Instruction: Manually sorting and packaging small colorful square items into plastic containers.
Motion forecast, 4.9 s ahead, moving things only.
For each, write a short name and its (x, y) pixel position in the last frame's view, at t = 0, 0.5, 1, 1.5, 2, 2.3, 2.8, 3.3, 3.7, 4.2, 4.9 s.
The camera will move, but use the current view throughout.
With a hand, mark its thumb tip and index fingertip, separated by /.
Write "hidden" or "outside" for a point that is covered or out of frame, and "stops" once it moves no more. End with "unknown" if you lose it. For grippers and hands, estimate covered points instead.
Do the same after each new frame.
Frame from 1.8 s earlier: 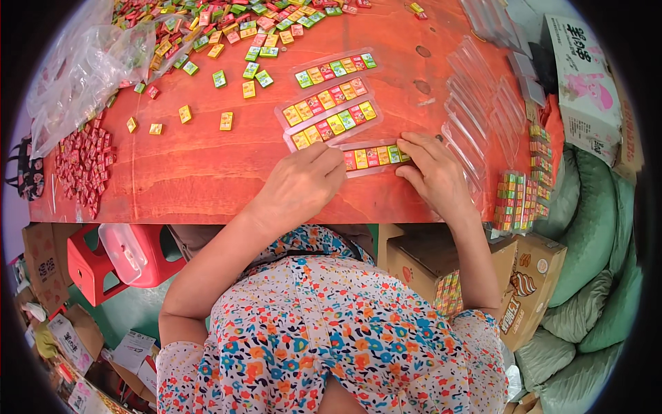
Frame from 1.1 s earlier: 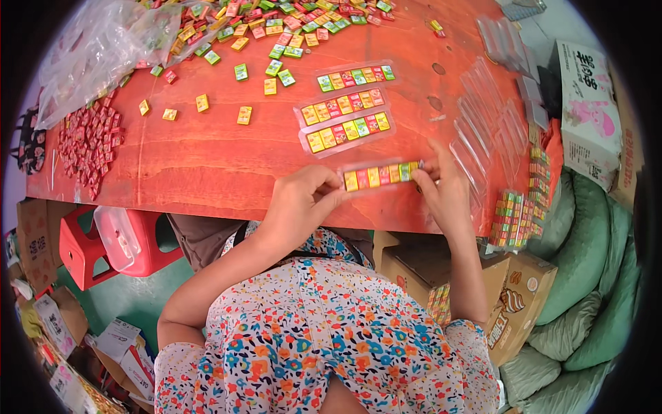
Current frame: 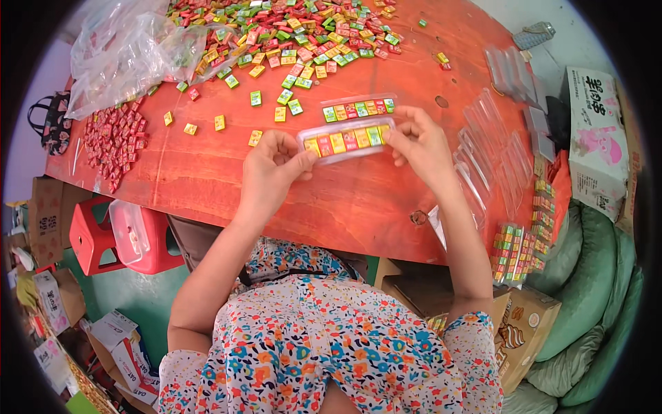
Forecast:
clear tray filled with candies: (348, 141) (353, 139) (356, 106) (377, 139) (489, 262) (486, 258) stops
clear tray filled with candies: (349, 146) (353, 145) (355, 111) (371, 143) (472, 262) (471, 258) (478, 252) hidden hidden hidden hidden
clear tray filled with candies: (349, 149) (352, 149) (353, 113) (366, 146) (468, 262) (468, 258) (476, 252) hidden hidden hidden hidden
clear tray filled with candies: (358, 110) (358, 110) (356, 116) (370, 149) (468, 262) (468, 257) (476, 251) hidden hidden hidden hidden
bunch of clear plastic trays: (465, 191) (465, 191) (465, 191) (465, 191) (465, 191) (455, 213) (455, 203) (416, 170) (374, 133) (290, 148) (290, 148)
left hand: (313, 153)/(298, 150) (317, 142)/(301, 126) (350, 117)/(347, 71) (336, 144)/(370, 107) (461, 224)/(489, 186) (456, 224)/(475, 191) (450, 222)/(467, 187) (415, 190)/(426, 144) (362, 167)/(364, 116) (259, 127)/(235, 92) (290, 173)/(248, 122)
right hand: (384, 134)/(392, 116) (387, 127)/(393, 114) (375, 99)/(378, 104) (396, 137)/(389, 133) (480, 288)/(474, 274) (475, 282)/(468, 274) (486, 275)/(472, 267) (431, 280)/(430, 268) (397, 155)/(392, 140) (269, 84)/(274, 60) (248, 57)/(257, 25)

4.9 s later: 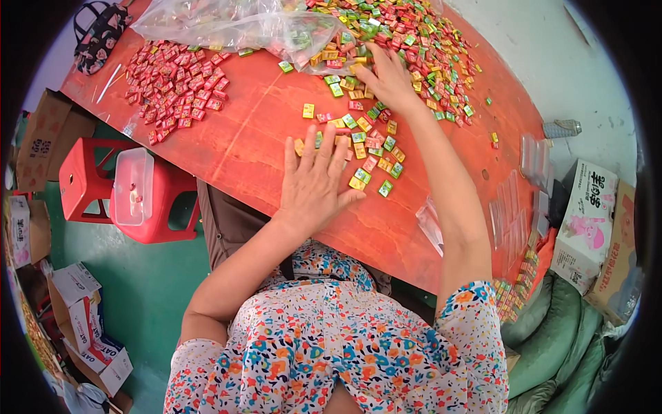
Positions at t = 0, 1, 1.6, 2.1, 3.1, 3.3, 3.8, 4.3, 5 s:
left hand: (360, 195)/(342, 135) (335, 204)/(333, 154) (315, 189)/(326, 162) (321, 192)/(325, 172) (325, 192)/(326, 175) (331, 193)/(332, 174) (330, 196)/(332, 175) (343, 193)/(348, 171) (332, 171)/(333, 158)
right hand: (351, 70)/(365, 43) (373, 194)/(368, 175) (366, 198)/(366, 174) (364, 188)/(371, 168) (385, 156)/(387, 150) (387, 139)/(391, 124) (360, 190)/(371, 170) (378, 195)/(377, 172) (367, 166)/(368, 153)

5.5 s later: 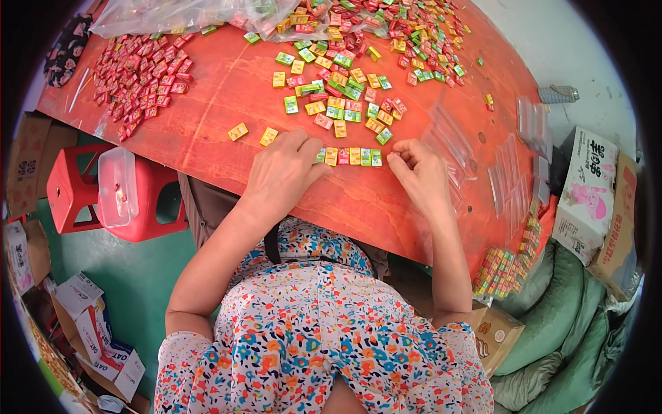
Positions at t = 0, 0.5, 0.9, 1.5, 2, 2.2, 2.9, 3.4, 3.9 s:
green wrapped candy: (376, 157) (376, 157) (376, 158) (440, 92) stops
red wrapped candy: (404, 157) (387, 161) stops
left hand: (324, 171)/(311, 154) (322, 173)/(319, 137) (327, 174)/(324, 141) (324, 174)/(323, 140) (325, 174)/(321, 146) unknown
right hand: (392, 156)/(397, 151) (389, 171)/(390, 147) (380, 171)/(380, 145) (413, 130)/(422, 109) (374, 127)/(372, 112) (391, 136)/(393, 126) (405, 129)/(403, 118) (389, 104)/(395, 97) (391, 145)/(399, 140)

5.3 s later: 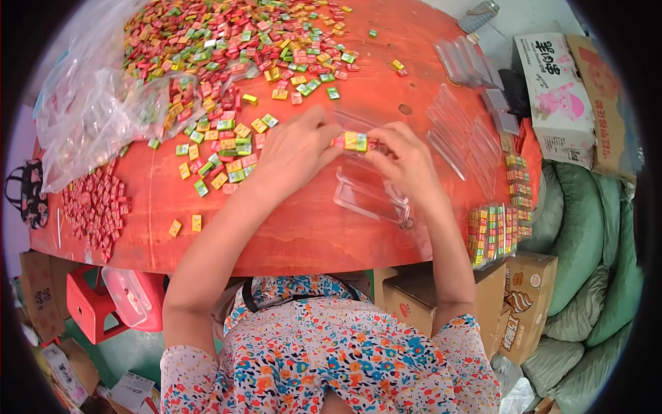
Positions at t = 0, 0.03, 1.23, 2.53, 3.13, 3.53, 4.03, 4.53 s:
yellow wrapped candy: hidden hidden hidden (240, 243) (240, 243) (244, 238) (249, 237) (223, 224)
red wrapped candy: hidden hidden hidden (226, 180) (233, 173) (240, 165) (262, 216) (251, 224)
left hand: (334, 153)/(331, 139) (342, 144)/(340, 130) (369, 172)/(362, 113) (220, 249)/(203, 219) (224, 243)/(214, 211) (245, 247)/(239, 220) (253, 249)/(239, 223) (234, 233)/(219, 223)
right hand: (364, 161)/(367, 142) (372, 153)/(376, 135) (373, 158)/(378, 122) (252, 186)/(233, 180) (243, 175)/(236, 163) (249, 176)/(237, 157) (271, 229)/(258, 203) (259, 236)/(246, 211)

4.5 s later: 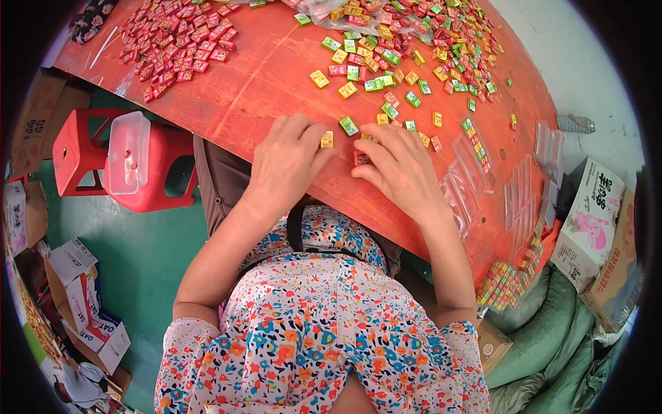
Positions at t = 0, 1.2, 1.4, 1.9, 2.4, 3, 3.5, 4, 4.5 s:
red wrapped candy: (360, 157) (346, 159) stops
yellow wrapped candy: hidden hidden (376, 140) (373, 150) (373, 151) (378, 156) (374, 156) (371, 151) (370, 151)
green wrapped candy: hidden hidden hidden (379, 165) (380, 166) (388, 171) (389, 151) (382, 160) (386, 157)
left hand: (326, 154)/(319, 135) (338, 133)/(339, 118) (326, 179)/(334, 159) (319, 160)/(325, 138) (359, 175)/(370, 137) (369, 164)/(371, 142) (356, 162)/(365, 146) (363, 158)/(363, 144) (368, 173)/(363, 147)
right hand: (354, 172)/(361, 143) (378, 144)/(378, 132) (371, 144)/(378, 134) (378, 156)/(379, 141) (397, 171)/(397, 152) (391, 181)/(394, 164) (386, 161)/(396, 147) (381, 173)/(389, 156) (383, 174)/(392, 149)

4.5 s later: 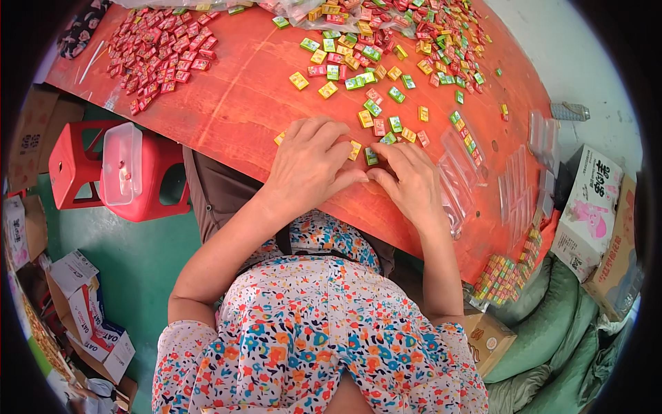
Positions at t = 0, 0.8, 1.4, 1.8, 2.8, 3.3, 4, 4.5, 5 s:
pink wrapped candy: hidden (334, 156) (339, 154) (338, 158) (319, 144) (309, 138) (309, 138) (326, 142) (460, 166)
red wrapped candy: (327, 160) (327, 160) (325, 160) (326, 162) (305, 148) (296, 141) (296, 141) (314, 144) (455, 160)
yellow wrapped candy: (312, 156) (312, 156) (314, 157) (314, 161) (293, 147) (283, 140) (283, 140) (301, 144) (451, 153)
green wrapped candy: hidden (294, 152) (301, 157) (303, 162) (266, 140) (266, 140) (269, 141) (291, 145) hidden
yellow wrapped candy: (354, 150) (351, 154) (351, 152) (351, 155) (332, 140) (322, 133) (322, 133) (334, 143) (463, 173)
red wrapped candy: hidden hidden hidden hidden (353, 70) (364, 113) (335, 133) hidden hidden
left hand: (353, 173)/(347, 147) (273, 164)/(278, 137) (304, 176)/(300, 146) (304, 176)/(300, 151) (334, 155)/(332, 133) (364, 173)/(369, 147) (282, 159)/(267, 122) (300, 153)/(295, 133) (445, 156)/(454, 144)
right hand: (370, 172)/(377, 147) (360, 169)/(355, 139) (355, 167)/(353, 133) (362, 173)/(360, 141) (349, 75)/(348, 57) (366, 106)/(364, 102) (340, 143)/(336, 114) (337, 150)/(338, 132) (458, 176)/(468, 164)

